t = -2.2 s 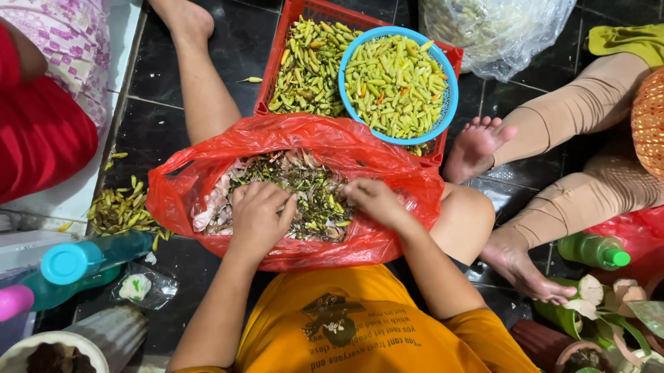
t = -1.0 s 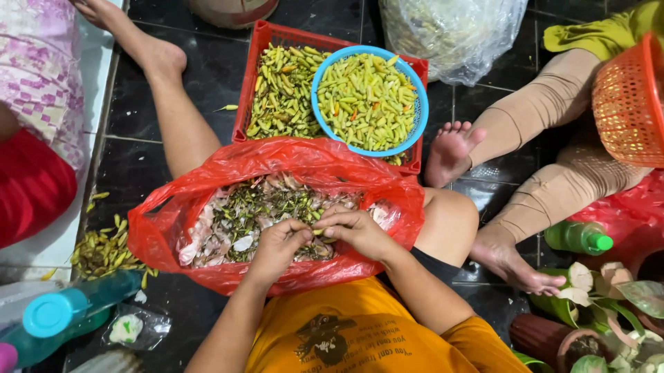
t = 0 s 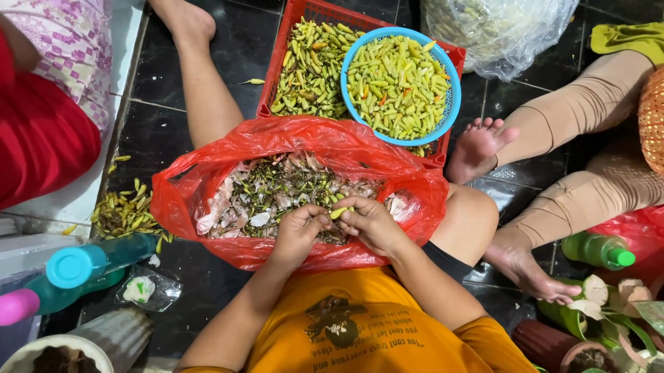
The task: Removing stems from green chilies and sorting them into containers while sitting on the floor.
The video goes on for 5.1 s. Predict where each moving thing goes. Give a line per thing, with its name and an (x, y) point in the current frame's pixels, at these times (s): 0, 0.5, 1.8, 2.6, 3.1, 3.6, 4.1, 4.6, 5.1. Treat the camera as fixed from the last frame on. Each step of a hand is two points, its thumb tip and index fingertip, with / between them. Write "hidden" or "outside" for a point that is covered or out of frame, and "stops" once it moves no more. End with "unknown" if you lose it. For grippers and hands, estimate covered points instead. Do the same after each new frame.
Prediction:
handful of green chilies: (340, 211) (342, 209) (352, 188) (349, 210) (361, 205) (360, 201) (353, 209) (377, 199) (372, 207)
left hand: (327, 214)/(329, 215) (325, 212)/(325, 210) (303, 228)/(294, 230) (330, 220)/(332, 227) (321, 221)/(317, 212) (332, 228)/(325, 216) (331, 220)/(329, 213) (324, 208)/(326, 202) (317, 203)/(302, 205)
right hand: (343, 214)/(337, 207) (352, 194)/(340, 193) (336, 198)/(336, 188) (338, 218)/(335, 212) (356, 198)/(352, 190) (350, 202)/(345, 197) (345, 213)/(341, 204) (372, 187)/(368, 183) (352, 217)/(353, 213)

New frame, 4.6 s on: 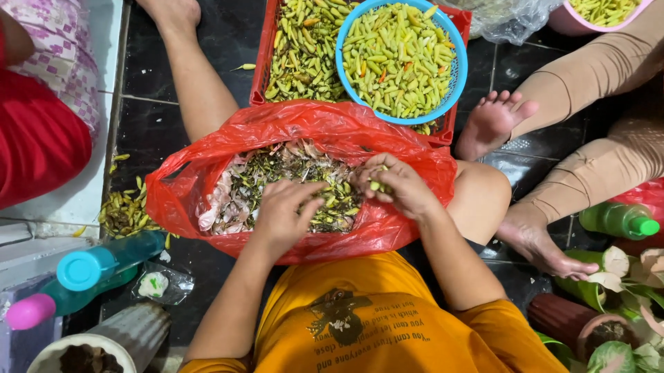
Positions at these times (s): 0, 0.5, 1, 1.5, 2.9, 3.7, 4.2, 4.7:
handful of green chilies: (378, 184) (372, 193) (365, 203) (361, 205) (371, 190) (358, 194) (358, 185) (333, 200)
left hand: (321, 199)/(323, 192) (313, 194)/(299, 196) (333, 210)/(333, 206) (333, 214)/(338, 215) (330, 211)/(330, 211) (326, 213)/(328, 219) (315, 203)/(320, 206) (296, 181)/(298, 180)
right hand: (372, 172)/(368, 168) (353, 204)/(353, 200) (350, 212)/(346, 205) (350, 210)/(343, 205) (350, 202)/(344, 189) (351, 172)/(343, 184) (351, 170)/(346, 171) (320, 213)/(318, 194)

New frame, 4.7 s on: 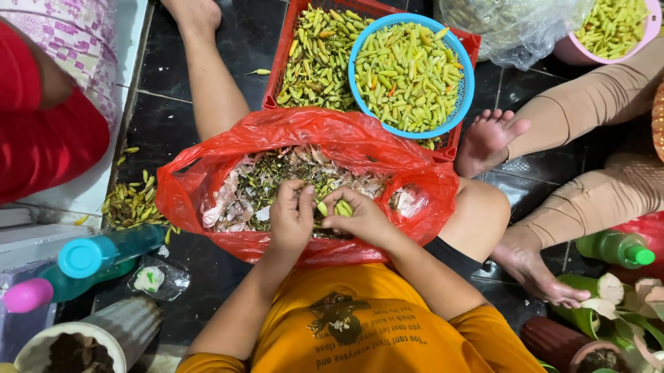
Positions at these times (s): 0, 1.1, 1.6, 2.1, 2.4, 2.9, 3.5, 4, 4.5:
handful of green chilies: (340, 208) hidden (373, 199) (355, 208) (355, 206) (376, 195) (372, 203) (378, 209) (372, 208)
left hand: (307, 187)/(309, 186) (318, 226)/(313, 226) (317, 232)/(311, 226) (327, 222)/(323, 212) (332, 222)/(331, 221) (319, 218)/(315, 214) (337, 219)/(338, 212) (328, 220)/(328, 220) (333, 214)/(326, 208)
right hand: (327, 220)/(326, 202) (326, 193)/(327, 187) (365, 198)/(361, 187) (338, 215)/(334, 206) (341, 205)/(335, 205) (361, 193)/(357, 189) (359, 214)/(354, 206) (379, 192)/(367, 199) (355, 217)/(354, 204)

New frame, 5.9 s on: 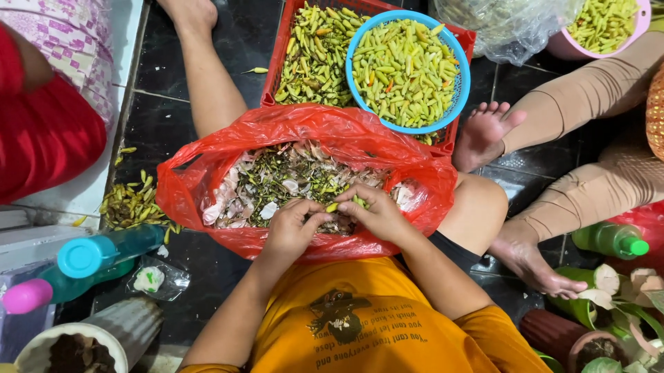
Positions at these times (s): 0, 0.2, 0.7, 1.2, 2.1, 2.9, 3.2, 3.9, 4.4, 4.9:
handful of green chilies: (358, 202) (358, 198) (351, 196) (351, 200) (355, 204) (355, 211) (353, 211) (361, 202) (365, 209) (354, 215)
left hand: (330, 217)/(323, 214) (331, 216)/(325, 215) (326, 214)/(321, 217) (326, 220)/(327, 218) (319, 218)/(326, 215) (321, 217)/(324, 219) (321, 218)/(323, 222) (288, 210)/(297, 208) (320, 221)/(317, 217) (314, 214)/(319, 207)
right hand: (340, 206)/(337, 201) (341, 200)/(337, 198) (335, 193)/(335, 199) (337, 195)/(332, 196) (342, 201)/(338, 200) (339, 210)/(336, 211) (338, 210)/(334, 211) (352, 194)/(348, 193) (362, 184)/(352, 197) (342, 214)/(338, 213)

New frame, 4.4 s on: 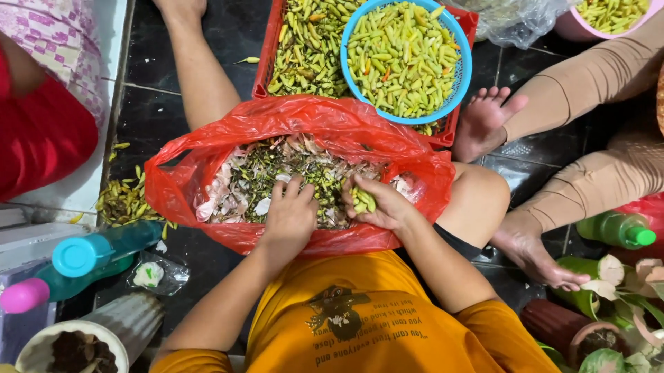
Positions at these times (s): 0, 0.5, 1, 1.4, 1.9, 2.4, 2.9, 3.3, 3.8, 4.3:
handful of green chilies: (362, 200) (351, 206) (357, 203) (354, 209) (379, 209) (398, 191) (373, 206) (412, 138) hidden hidden
left hand: (316, 213)/(313, 208) (310, 206)/(315, 199) (329, 207)/(321, 205) (331, 213)/(329, 215) (318, 226)/(319, 212) (355, 220)/(352, 220) (348, 205)/(346, 206) (339, 198)/(341, 189) (301, 103)/(297, 91) outside
right hand: (358, 175)/(349, 189) (339, 206)/(335, 204) (343, 208)/(337, 198) (342, 199)/(337, 200) (361, 200)/(353, 193) (393, 169)/(386, 175) (359, 210)/(356, 198) (395, 137)/(395, 132) (404, 48)/(401, 29) (409, 48)/(405, 26)

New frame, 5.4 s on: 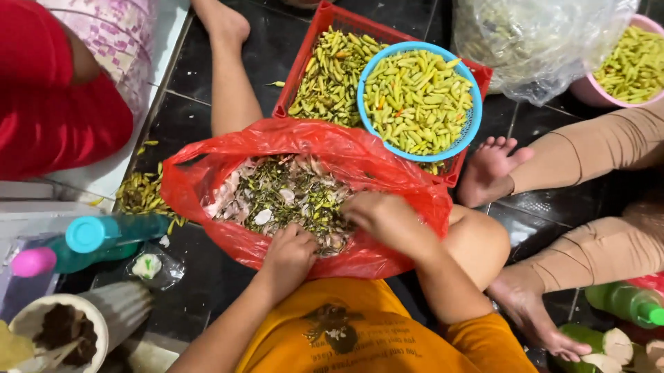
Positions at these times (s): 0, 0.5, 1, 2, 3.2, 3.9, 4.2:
small green chili: hidden hidden (327, 225) (353, 214) (366, 200) hidden hidden
left hand: (318, 256)/(314, 253) (318, 244)/(314, 231) (326, 231)/(323, 226) (308, 222)/(299, 215) (314, 219)/(309, 212) (327, 224)/(322, 220) (334, 231)/(323, 207)
right hand: (349, 213)/(347, 210) (329, 224)/(331, 218) (335, 234)/(331, 210) (342, 217)/(341, 213) (357, 202)/(355, 195) (333, 222)/(332, 215) (339, 218)/(337, 212)

